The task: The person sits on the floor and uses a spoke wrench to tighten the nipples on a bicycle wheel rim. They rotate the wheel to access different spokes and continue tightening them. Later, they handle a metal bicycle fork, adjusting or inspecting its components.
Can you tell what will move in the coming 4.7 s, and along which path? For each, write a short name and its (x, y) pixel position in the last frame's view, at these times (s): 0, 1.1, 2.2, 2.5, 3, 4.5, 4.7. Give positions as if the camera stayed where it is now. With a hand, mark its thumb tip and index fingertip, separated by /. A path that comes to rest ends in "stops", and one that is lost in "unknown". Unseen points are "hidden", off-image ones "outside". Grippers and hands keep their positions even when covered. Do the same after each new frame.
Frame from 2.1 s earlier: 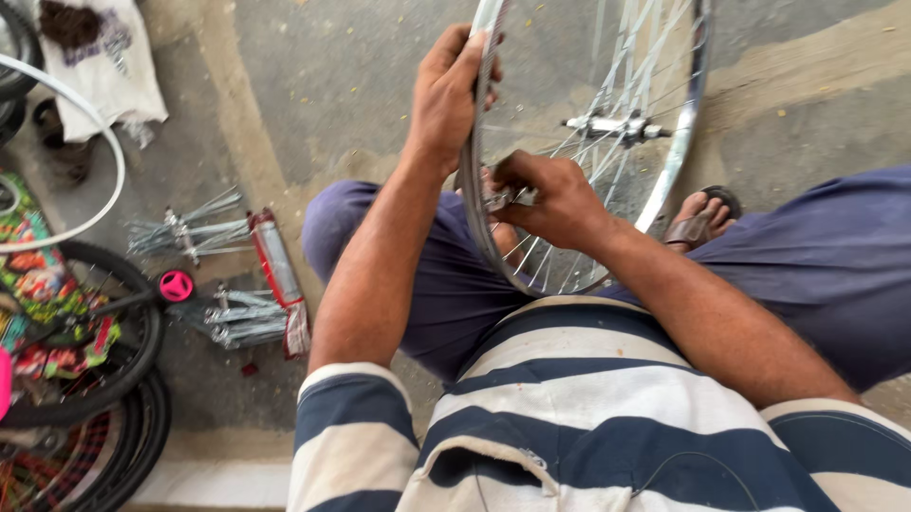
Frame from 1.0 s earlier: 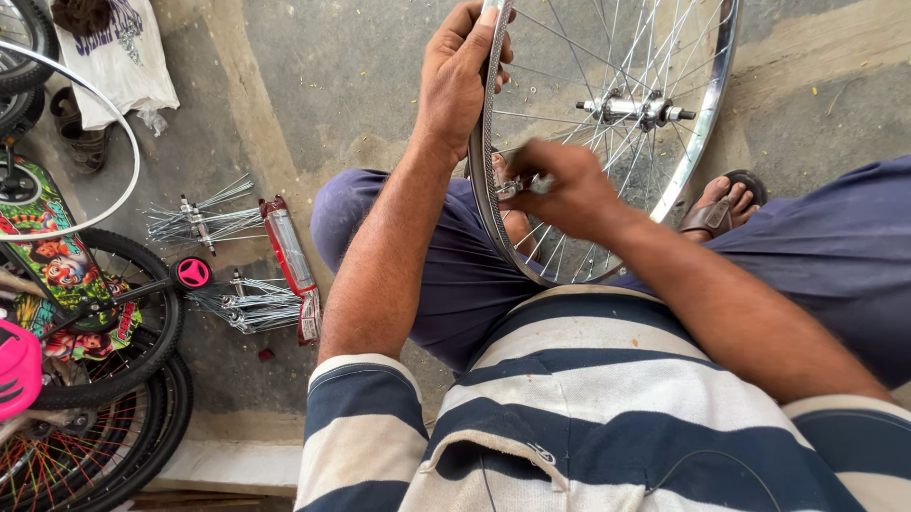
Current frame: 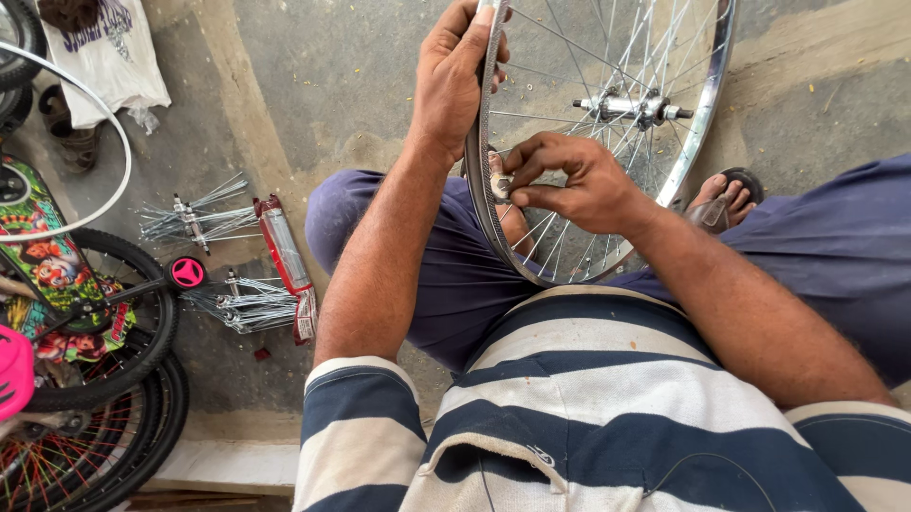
small metal spoke wrench: (501, 185) (511, 198) (512, 190) (510, 189) (512, 182) (506, 194) (500, 207)
left hand: (484, 14)/(507, 18) outside (495, 9)/outside (488, 6)/outside (487, 4)/outside outside outside/(514, 3)
right hand: (503, 203)/(501, 189) (503, 221)/(493, 194) (511, 203)/(510, 162) (517, 198)/(516, 167) (503, 209)/(496, 179) (498, 214)/(495, 191) (511, 215)/(506, 202)

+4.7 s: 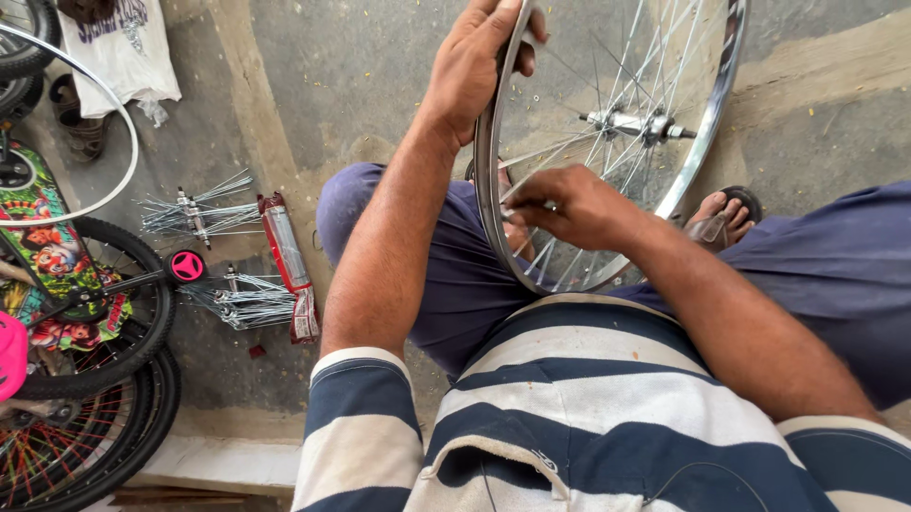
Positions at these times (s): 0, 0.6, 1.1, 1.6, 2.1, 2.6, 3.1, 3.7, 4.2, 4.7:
silver spoked bicycle wheel: (616, 119) (625, 107) (624, 104) (627, 104) (622, 110) (622, 109) (622, 109) (617, 113) (619, 104) (612, 99)
small metal spoke wrench: (507, 209) (512, 172) (522, 173) (514, 173) (513, 178) (521, 179) (516, 180) (508, 184) (517, 175) (522, 215)
left hand: outside/(534, 5) (508, 3)/outside (510, 5)/outside (508, 5)/outside (507, 9)/(531, 1) (508, 10)/(532, 2) (507, 9)/outside (506, 14)/outside (509, 11)/outside outside
right hand: (519, 217)/(513, 204) (511, 179)/(505, 178) (509, 194)/(515, 161) (518, 196)/(518, 148) (506, 199)/(510, 182) (506, 194)/(510, 157) (501, 192)/(496, 155) (514, 199)/(513, 187) (507, 193)/(498, 152) (528, 233)/(523, 213)

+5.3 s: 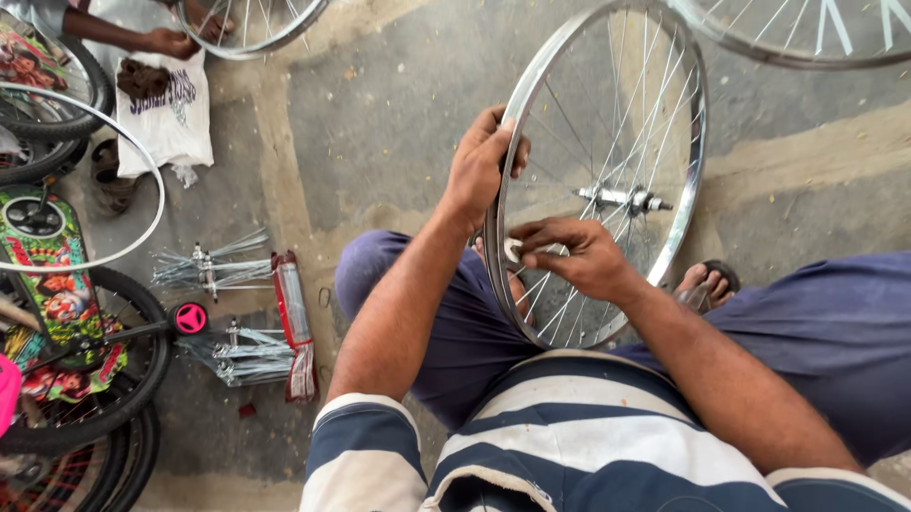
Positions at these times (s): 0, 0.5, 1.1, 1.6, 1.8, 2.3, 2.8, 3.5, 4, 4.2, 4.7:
silver spoked bicycle wheel: (601, 182) (599, 190) (608, 202) (611, 202) (610, 203) (607, 203) (608, 201) stops
small metal spoke wrench: (514, 250) (515, 250) (519, 258) (518, 257) (515, 263) (513, 262) (516, 254) (526, 233) (528, 243) (521, 240) (518, 246)
left hand: (510, 119)/(524, 110) (512, 122)/(527, 112) (516, 126)/(532, 112) (515, 128)/(533, 116) (513, 132)/(531, 119) (511, 129)/(531, 123) (517, 126)/(534, 123) (517, 118)/(542, 133) (518, 126)/(543, 139) stops
right hand: (517, 260)/(510, 250) (520, 265)/(523, 238) (515, 273)/(518, 260) (514, 281)/(516, 248) (514, 270)/(512, 247) (518, 270)/(516, 264) (512, 269)/(510, 237) (531, 251)/(535, 234) (516, 260)/(516, 232) (515, 259)/(507, 225) (513, 263)/(516, 249)

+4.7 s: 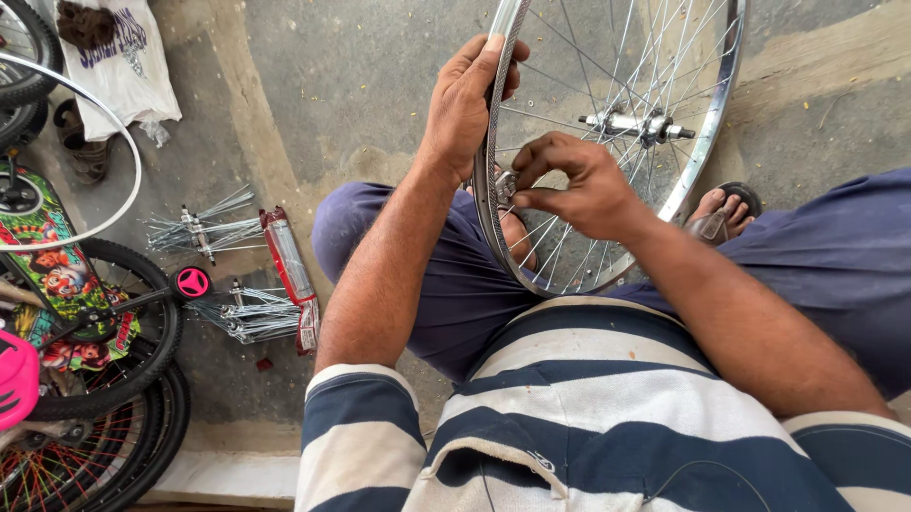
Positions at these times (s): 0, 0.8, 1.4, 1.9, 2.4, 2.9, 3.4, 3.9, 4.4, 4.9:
small metal spoke wrench: (505, 188) (509, 186) (508, 185) (508, 185) (509, 189) (501, 208) (508, 182) (515, 181) (515, 190) (518, 182)
left hand: (494, 40)/(523, 55) (495, 39)/(524, 56) (491, 39)/(523, 53) (492, 40)/(523, 53) (492, 39)/(522, 56) (492, 26)/outside (494, 40)/(520, 25) stops
right hand: (500, 207)/(504, 190) (497, 203)/(507, 165) (505, 211)/(500, 171) (499, 216)/(493, 169) (502, 203)/(496, 178) (504, 208)/(499, 196) (516, 193)/(514, 172) (513, 198)/(513, 164) (505, 201)/(498, 175) (512, 202)/(531, 174)

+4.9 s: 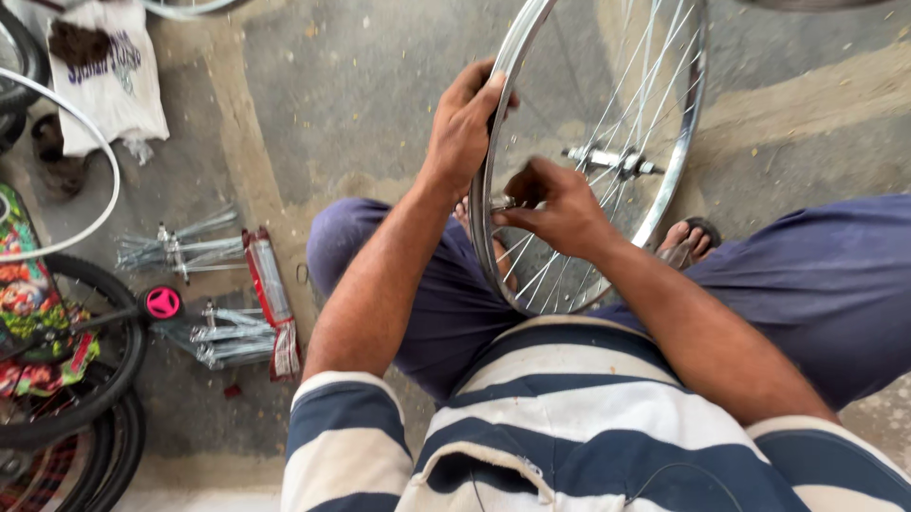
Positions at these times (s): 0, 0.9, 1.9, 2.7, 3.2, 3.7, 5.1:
silver spoked bicycle wheel: (594, 151) (600, 152) (602, 155) (621, 159) (661, 175) (671, 171) (703, 156)
left hand: (498, 78)/(512, 69) (502, 77)/(517, 62) (504, 82)/(520, 69) (566, 281)/(539, 177) (598, 284)/(576, 184) (619, 273)/(603, 185) (620, 290)/(579, 183)
right hand: (498, 222)/(516, 197) (498, 219)/(493, 192) (499, 213)/(504, 186) (556, 256)/(539, 232) (571, 261)/(551, 234) (609, 236)/(601, 208) (689, 199)/(667, 176)

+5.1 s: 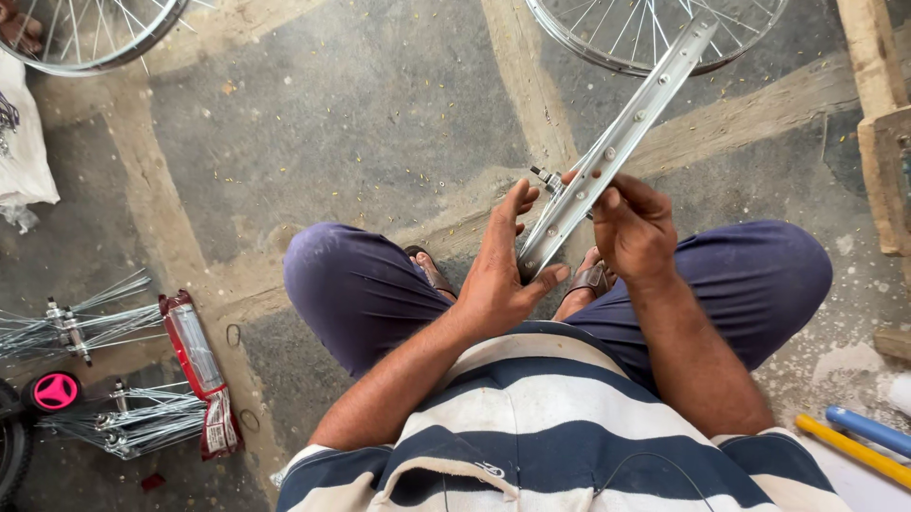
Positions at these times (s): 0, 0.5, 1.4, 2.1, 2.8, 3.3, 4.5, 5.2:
small metal spoke wrench: hidden hidden hidden (599, 210) (608, 179) (615, 157) hidden hidden
left hand: (564, 274)/(519, 182) (564, 271)/(515, 181) (568, 271)/(516, 182) (569, 273)/(521, 185) (568, 272)/(521, 185) (534, 288)/(529, 225) (576, 285)/(525, 181) (575, 284)/(526, 182)
right hand: (606, 192)/(586, 175) (561, 200)/(562, 168) (578, 219)/(588, 179) (580, 187)/(608, 172) (582, 210)/(577, 173) (638, 155)/(639, 150) (551, 209)/(561, 181) (582, 228)/(571, 197)

